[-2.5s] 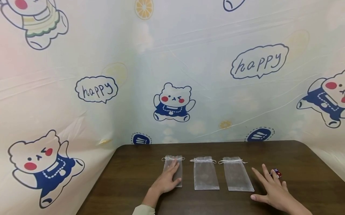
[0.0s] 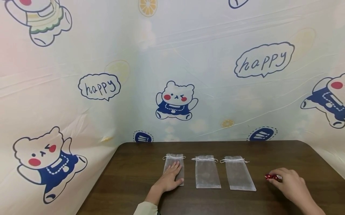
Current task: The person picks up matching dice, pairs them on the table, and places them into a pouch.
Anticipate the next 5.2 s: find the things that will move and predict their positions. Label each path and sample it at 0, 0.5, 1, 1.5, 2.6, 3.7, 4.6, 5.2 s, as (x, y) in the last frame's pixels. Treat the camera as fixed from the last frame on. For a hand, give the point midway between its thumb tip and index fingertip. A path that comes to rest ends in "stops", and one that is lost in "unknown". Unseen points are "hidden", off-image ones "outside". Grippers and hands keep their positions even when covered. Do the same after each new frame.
red die: (268, 177) (240, 182) (226, 192) (225, 196) stops
red die: (275, 177) (275, 177) (275, 177) (275, 177) hidden (275, 179) (269, 176) (247, 179)
right hand: (265, 180) (236, 185) (222, 194) (221, 198) (260, 167) (272, 179) (264, 178) (242, 180)

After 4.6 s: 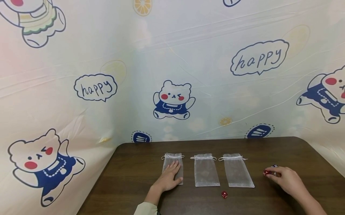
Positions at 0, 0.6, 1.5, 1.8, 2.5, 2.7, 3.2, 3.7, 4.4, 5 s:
sheer white drawstring pouch: (173, 168) (173, 168) (173, 168) (173, 168) (173, 168) (172, 168) (175, 163) (205, 167) (217, 177) (222, 176)
red die: (266, 173) (245, 176) (231, 190) stops
right hand: (261, 175) (240, 178) (225, 192) (224, 192) (233, 179) (232, 179) (228, 178) (220, 171) (222, 174) (225, 169)

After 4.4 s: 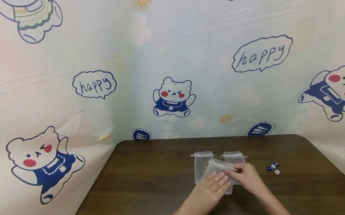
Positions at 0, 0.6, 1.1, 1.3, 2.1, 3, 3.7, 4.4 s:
sheer white drawstring pouch: (217, 176) (222, 174) (220, 178) (220, 181) (219, 182) (213, 177) (213, 177) (216, 180)
red die: (231, 190) (231, 190) (231, 190) (231, 190) (231, 190) (231, 190) (234, 180) (226, 154)
left hand: (222, 188) (222, 190) (202, 163) (205, 167) (205, 171) (198, 166) (198, 167) (202, 170)
right hand: (223, 173) (225, 167) (219, 173) (218, 176) (221, 176) (226, 191) (228, 182) (224, 157)

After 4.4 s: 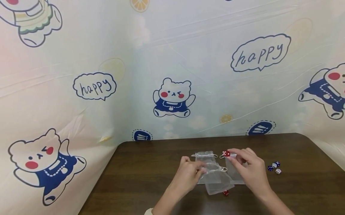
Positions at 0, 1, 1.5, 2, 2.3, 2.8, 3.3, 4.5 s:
sheer white drawstring pouch: (217, 179) (207, 177) (204, 176) (205, 176) (204, 174) (204, 175) (206, 176) (208, 178)
red die: (226, 192) (226, 192) (226, 192) (226, 192) (226, 192) (225, 191) (232, 178) (228, 158)
red die: (226, 153) (201, 189) (203, 186) (208, 186) (205, 182) (206, 184) (207, 185) (209, 188)
left hand: (203, 170) (200, 168) (197, 166) (196, 165) (195, 165) (196, 166) (198, 167) (200, 168)
right hand: (224, 157) (214, 163) (222, 170) (222, 186) (221, 193) (221, 193) (227, 180) (225, 161)

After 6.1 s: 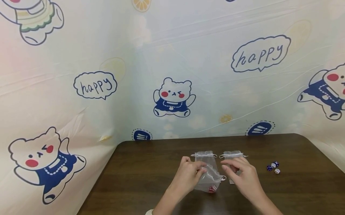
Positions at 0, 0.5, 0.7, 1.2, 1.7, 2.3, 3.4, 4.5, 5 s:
sheer white drawstring pouch: (210, 180) (208, 177) (209, 179) (211, 182) (221, 179) (225, 176) (222, 176) (179, 170) (179, 168)
red die: (211, 191) (205, 187) (210, 190) (216, 195) (224, 185) (223, 185) (220, 189) (178, 181) (177, 180)
red die: (214, 188) (208, 185) (213, 188) (217, 191) (227, 180) (228, 180) (225, 183) (183, 178) (183, 177)
left hand: (202, 169) (201, 168) (202, 169) (205, 172) (204, 176) (195, 172) (186, 163) (149, 154) (153, 154)
right hand: (217, 166) (215, 178) (215, 180) (220, 174) (232, 165) (246, 161) (256, 162) (203, 168) (198, 161)

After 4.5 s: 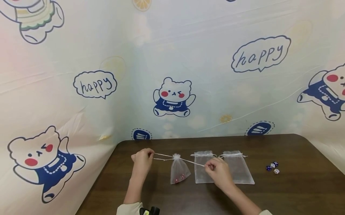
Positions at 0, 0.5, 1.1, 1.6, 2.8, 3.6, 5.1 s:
white die: (277, 171) (277, 171) (277, 171) (277, 171) (277, 171) hidden (254, 168)
left hand: (149, 154) (153, 154) (153, 157) (159, 161) (207, 167) (207, 174) (208, 174)
right hand: (202, 168) (197, 161) (194, 160) (191, 163) (221, 159) (245, 156) (250, 170)

